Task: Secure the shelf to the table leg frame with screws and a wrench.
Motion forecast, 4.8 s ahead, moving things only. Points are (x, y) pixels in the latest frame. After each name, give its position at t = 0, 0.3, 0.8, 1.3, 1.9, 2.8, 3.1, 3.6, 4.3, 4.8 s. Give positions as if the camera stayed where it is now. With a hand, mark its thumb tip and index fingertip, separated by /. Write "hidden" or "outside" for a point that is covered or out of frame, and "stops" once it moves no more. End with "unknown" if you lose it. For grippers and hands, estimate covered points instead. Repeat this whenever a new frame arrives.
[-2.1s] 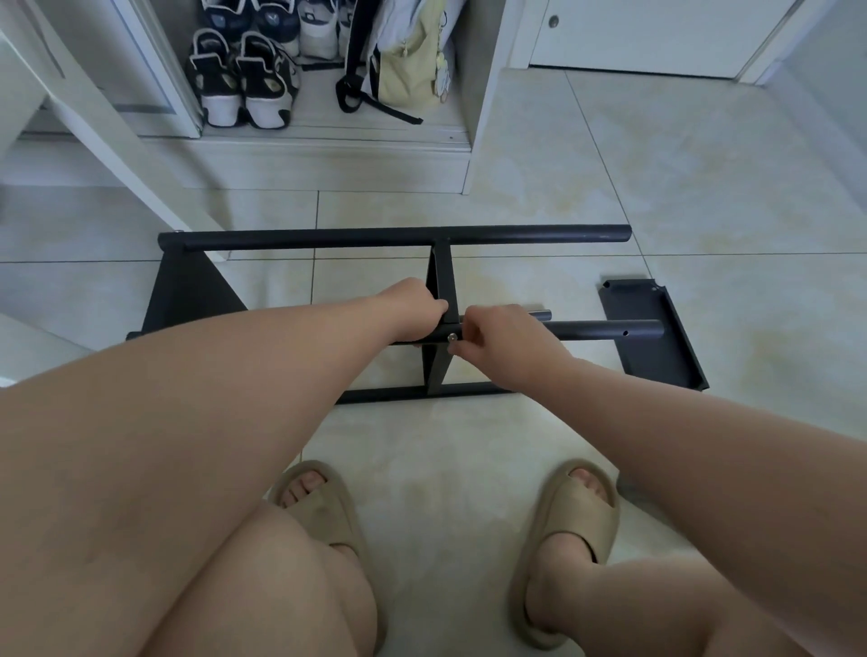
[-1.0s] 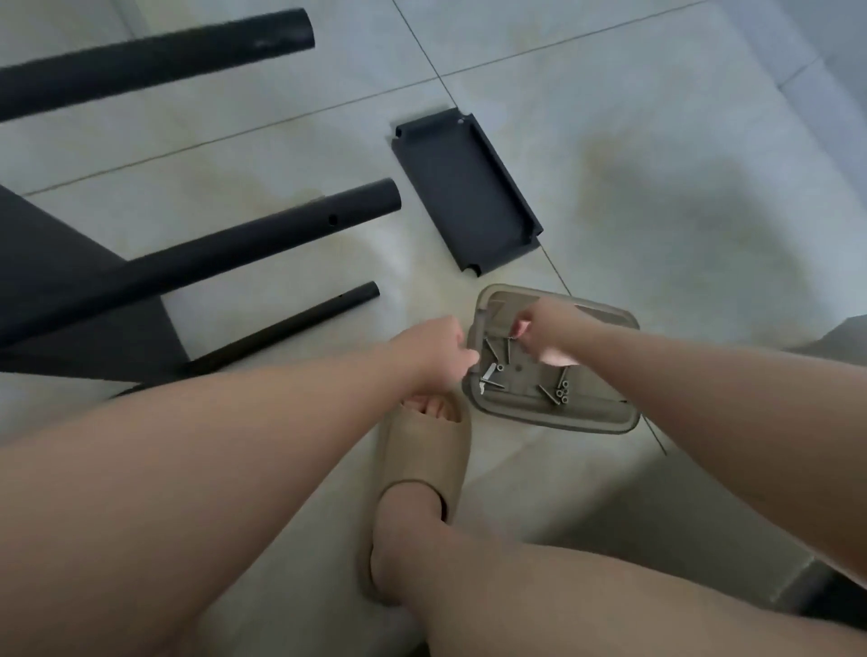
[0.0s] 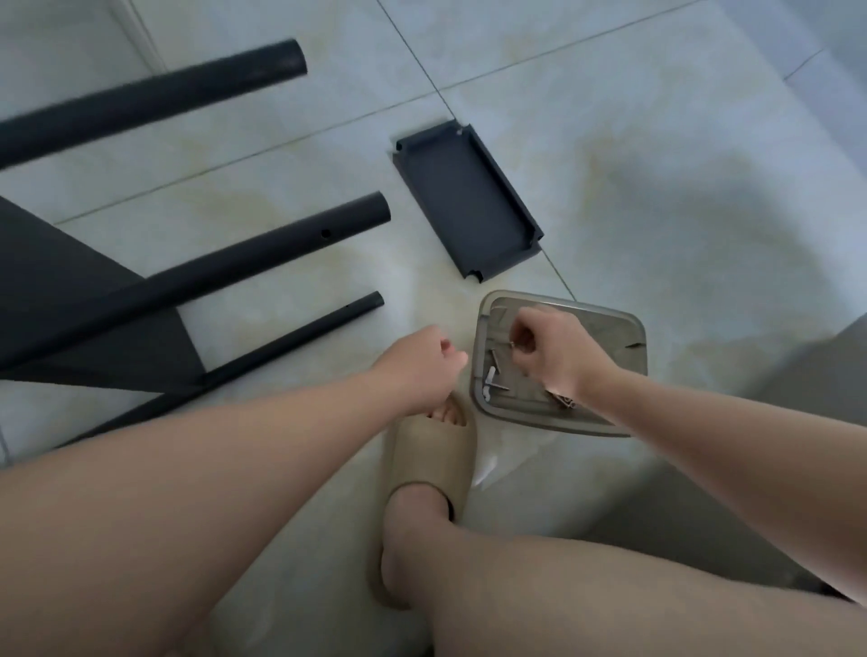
black metal table frame with shelves: (88, 305) (88, 305) (88, 305) (88, 305) (107, 294) (168, 331) (167, 321) (173, 322) stops
small metal nut: hidden (411, 236) outside hidden hidden hidden hidden hidden hidden hidden
left hand: (461, 351)/(452, 357) (324, 302)/(331, 363) outside outside outside/(29, 374) (67, 415)/(90, 416) (66, 412)/(99, 412) (84, 394)/(102, 403) (100, 403)/(124, 404) (97, 398)/(143, 397)
right hand: (522, 349)/(518, 346) (425, 247)/(409, 229) outside outside outside/(72, 354) (26, 474)/outside (40, 453)/(8, 241) (49, 445)/(11, 246) stops

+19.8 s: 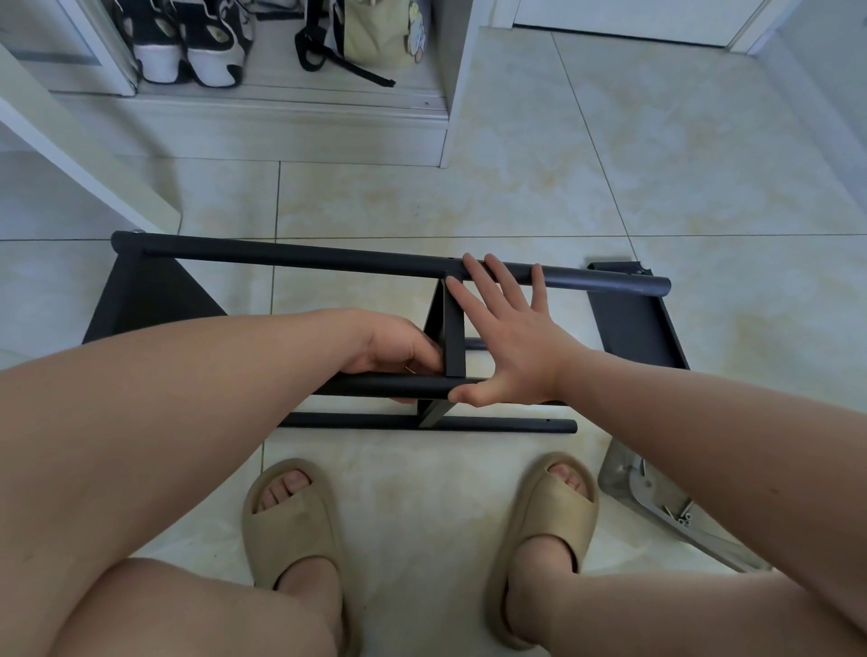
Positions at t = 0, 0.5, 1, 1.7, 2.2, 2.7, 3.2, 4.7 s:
black metal table frame with shelves: (447, 337) (447, 337) (447, 337) (448, 337) (447, 338) (448, 337) (444, 342) (431, 284)
left hand: (440, 376)/(453, 383) (442, 377)/(453, 384) (444, 376)/(453, 385) (437, 378)/(453, 384) (437, 377)/(452, 385) (441, 377)/(452, 384) (427, 373)/(392, 404) (427, 238)/(422, 211)
right hand: (448, 391)/(451, 276) (448, 391)/(451, 276) (448, 391)/(451, 276) (447, 392)/(451, 277) (449, 392)/(452, 276) (449, 391)/(452, 275) (449, 395)/(456, 293) (502, 243)/(504, 208)

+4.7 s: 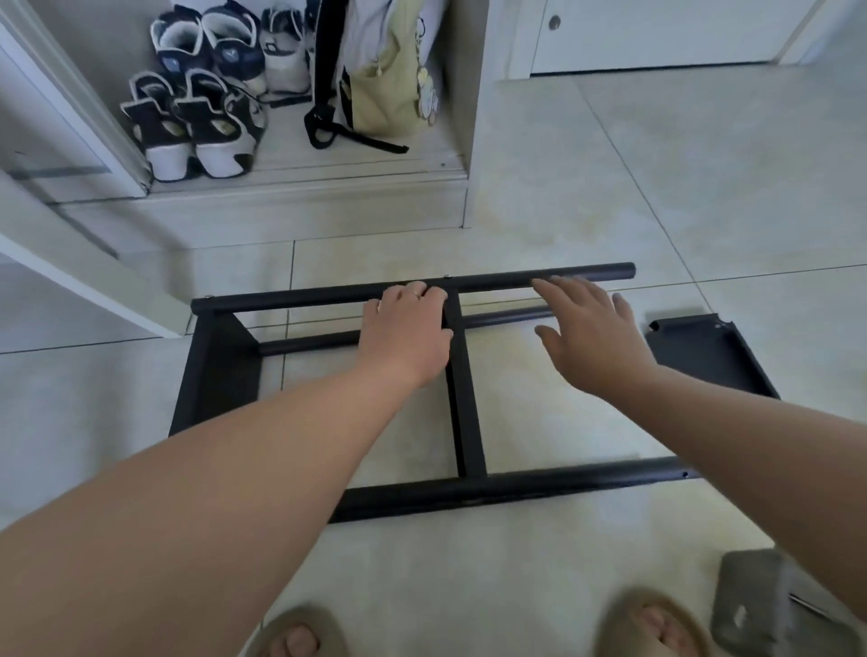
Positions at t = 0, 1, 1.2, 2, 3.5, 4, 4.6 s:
silver screw: hidden (823, 614) (823, 610) (819, 587) (489, 505) (483, 502) (481, 497)
left hand: (446, 325)/(439, 292) outside/(779, 650) outside/(777, 649) (675, 520)/(686, 486) (476, 458)/(468, 484) stops
right hand: (542, 323)/(540, 278) outside/(810, 640) (787, 628)/(795, 614) (823, 617)/(815, 582) (492, 522)/(498, 522) (478, 520)/(495, 524) (488, 502)/(484, 509)

